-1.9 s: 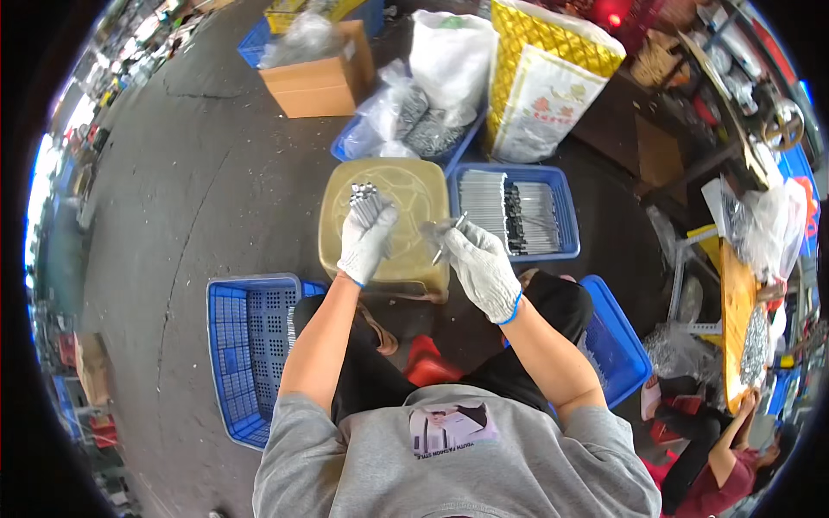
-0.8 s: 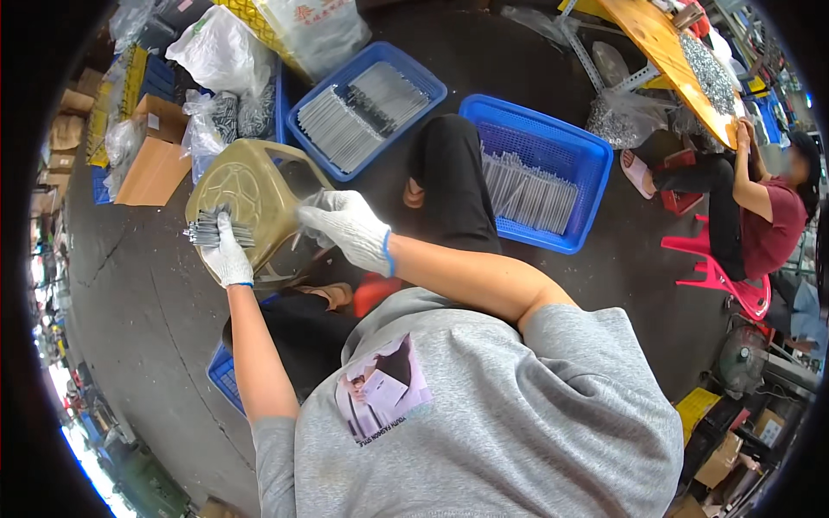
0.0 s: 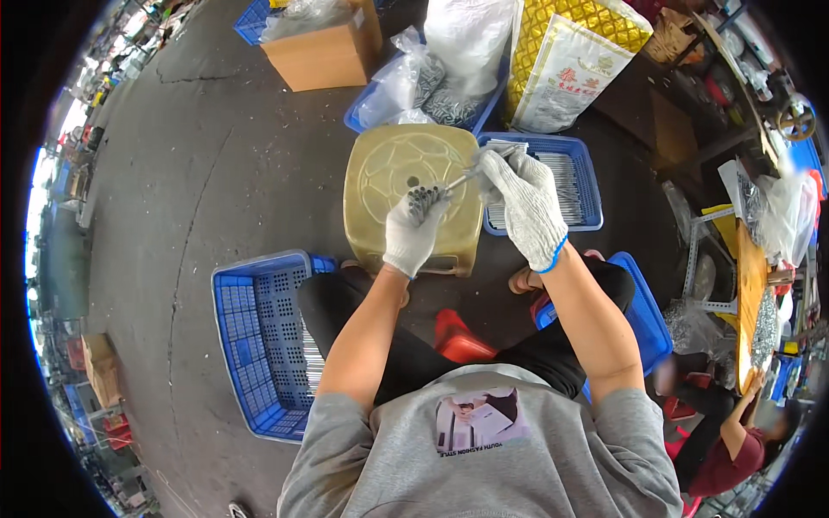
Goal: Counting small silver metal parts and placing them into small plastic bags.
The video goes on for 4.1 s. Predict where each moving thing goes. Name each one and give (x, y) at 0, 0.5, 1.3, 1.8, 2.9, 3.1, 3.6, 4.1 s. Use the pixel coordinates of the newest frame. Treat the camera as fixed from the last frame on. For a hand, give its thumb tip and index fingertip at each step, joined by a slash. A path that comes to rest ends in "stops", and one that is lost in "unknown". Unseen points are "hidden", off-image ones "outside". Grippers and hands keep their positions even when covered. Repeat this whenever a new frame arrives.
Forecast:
bundle of silver metal tubes: (422, 202) (427, 202) (430, 199) (432, 199) (425, 197) (416, 196) (400, 189) (408, 191)
thin metal rod tool: (477, 171) (476, 167) (469, 162) (452, 165) (478, 140) (466, 170) (530, 171) (690, 294)
silver metal tube: hidden hidden hidden hidden hidden hidden (497, 191) (656, 280)
left hand: (443, 206)/(443, 196) (446, 208)/(444, 196) (447, 205)/(444, 194) (446, 202)/(441, 192) (440, 204)/(440, 190) (435, 203)/(438, 190) (424, 194)/(429, 183) (429, 195)/(433, 188)
right hand: (488, 159)/(480, 162) (476, 167)/(477, 170) (470, 164)/(471, 162) (451, 173)/(458, 166) (475, 138)/(478, 123) (463, 182)/(464, 167) (525, 184)/(531, 169) (677, 283)/(677, 276)

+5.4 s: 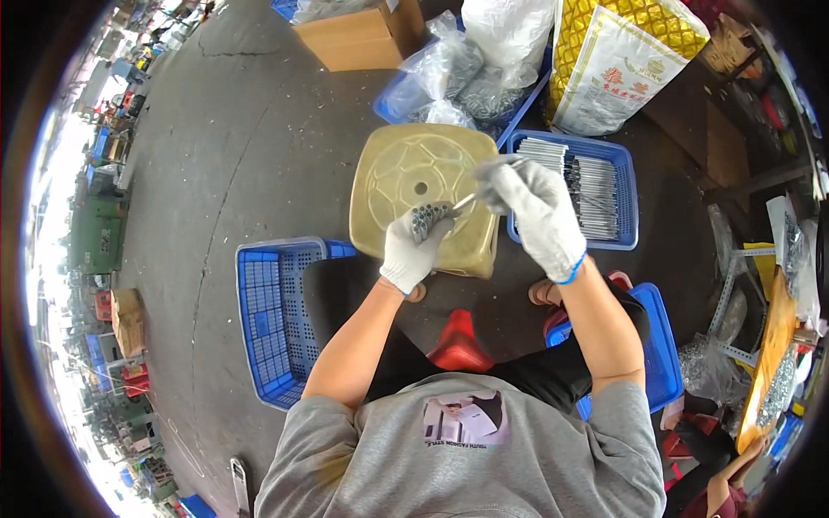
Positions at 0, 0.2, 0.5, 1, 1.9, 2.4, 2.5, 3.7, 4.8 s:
bundle of silver metal tubes: (427, 218) (429, 217) (438, 216) (439, 213) (388, 267) (390, 267) (394, 278) (452, 267) (458, 271)
thin metal rod tool: (484, 188) (475, 185) (463, 202) (458, 196) hidden hidden hidden (496, 268) (491, 263)
left hand: (446, 226)/(447, 215) (448, 225)/(450, 213) (452, 224)/(454, 214) (453, 220)/(455, 211) (403, 252)/(405, 245) (385, 246)/(390, 244) (391, 259)/(396, 257) (470, 272)/(475, 262) (480, 277)/(483, 269)
right hand: (500, 172)/(486, 181) (485, 175)/(473, 184) (462, 194)/(465, 190) (460, 200)/(462, 190) (707, 314)/(705, 306) (614, 363)/(613, 365) (622, 360)/(618, 363) (510, 262)/(505, 256) (499, 261)/(502, 252)

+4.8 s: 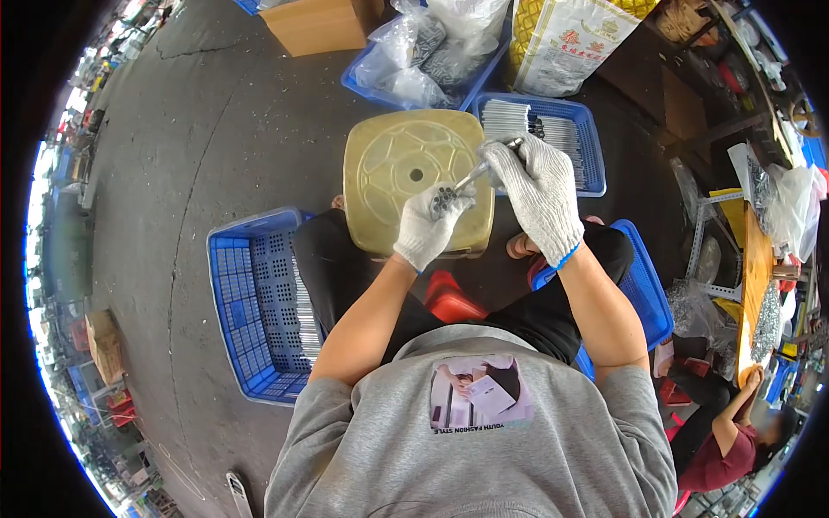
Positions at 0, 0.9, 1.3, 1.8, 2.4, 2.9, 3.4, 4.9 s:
right hand: (491, 162)/(492, 156) (485, 171)/(488, 160) (478, 175)/(480, 168) (482, 160)/(489, 158) (479, 167)/(483, 162) (468, 180)/(471, 169) (494, 152)/(492, 148) (492, 160)/(484, 150)

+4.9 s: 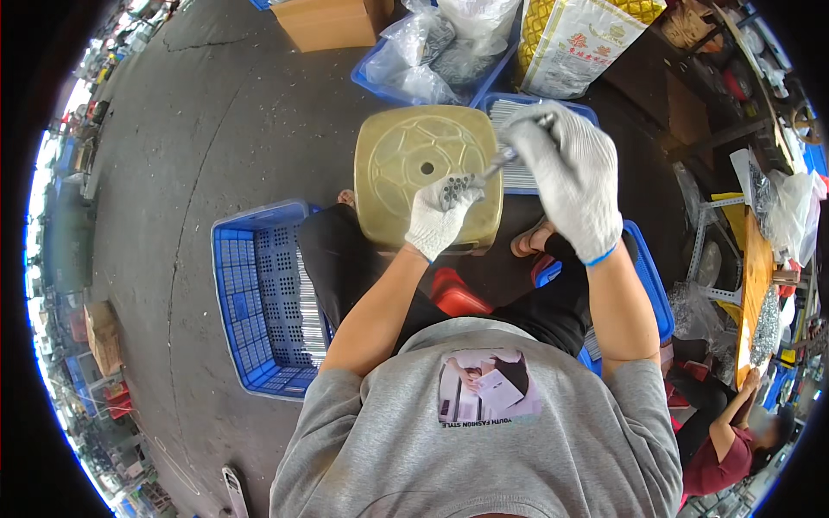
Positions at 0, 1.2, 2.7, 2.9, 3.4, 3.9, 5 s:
bundle of silver metal tubes: (457, 190) (418, 180) (451, 178) (449, 186) (454, 186) (456, 181) (459, 178)
thin metal rod tool: (510, 153) (543, 130) (537, 135) (491, 143) (485, 160) (473, 159) (457, 145)
left hand: (476, 198)/(476, 189) (438, 181)/(435, 165) (458, 184)/(462, 175) (456, 189)/(461, 179) (464, 192)/(468, 179) (461, 186)/(466, 173) (462, 183)/(465, 168)
right hand: (510, 151)/(502, 141) (537, 140)/(532, 128) (560, 118)/(542, 121) (511, 127)/(499, 131) (489, 156)/(487, 151) (476, 160)/(477, 150) (448, 158)/(451, 150)

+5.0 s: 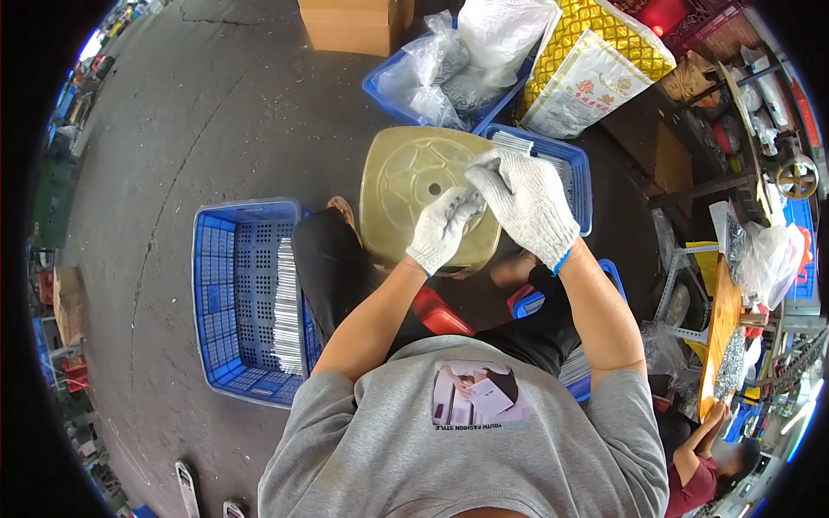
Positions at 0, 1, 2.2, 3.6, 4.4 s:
thin metal rod tool: (483, 175) (493, 173) (486, 198) (514, 206) (499, 201)
left hand: (468, 209)/(471, 195) (472, 211)/(479, 194) (475, 222)/(483, 197) stops
right hand: (475, 185)/(475, 178) (487, 178)/(489, 170) (481, 206)/(484, 193) (530, 201)/(526, 186) (507, 199)/(507, 190)

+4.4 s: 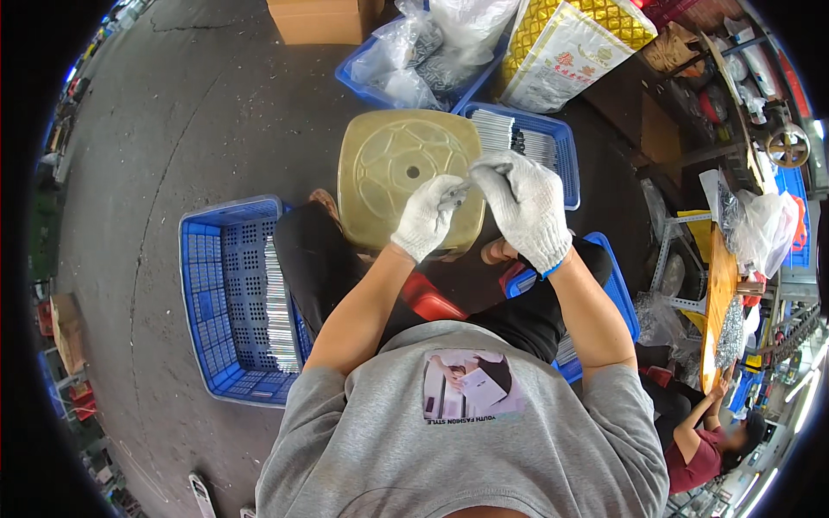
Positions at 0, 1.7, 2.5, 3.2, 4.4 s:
bundle of silver metal tubes: (453, 196) (416, 184) (422, 186) (436, 189) (444, 190)
thin metal rod tool: (478, 179) hidden hidden (479, 171) (455, 173)
left hand: (453, 208)/(462, 186) (429, 186)/(436, 176) (426, 189)/(430, 182) (441, 196)/(447, 183) (442, 199)/(449, 179)
right hand: (486, 177)/(486, 167) (514, 190)/(515, 177) (573, 316)/(572, 314) (523, 127)/(510, 122) (487, 137)/(476, 132)

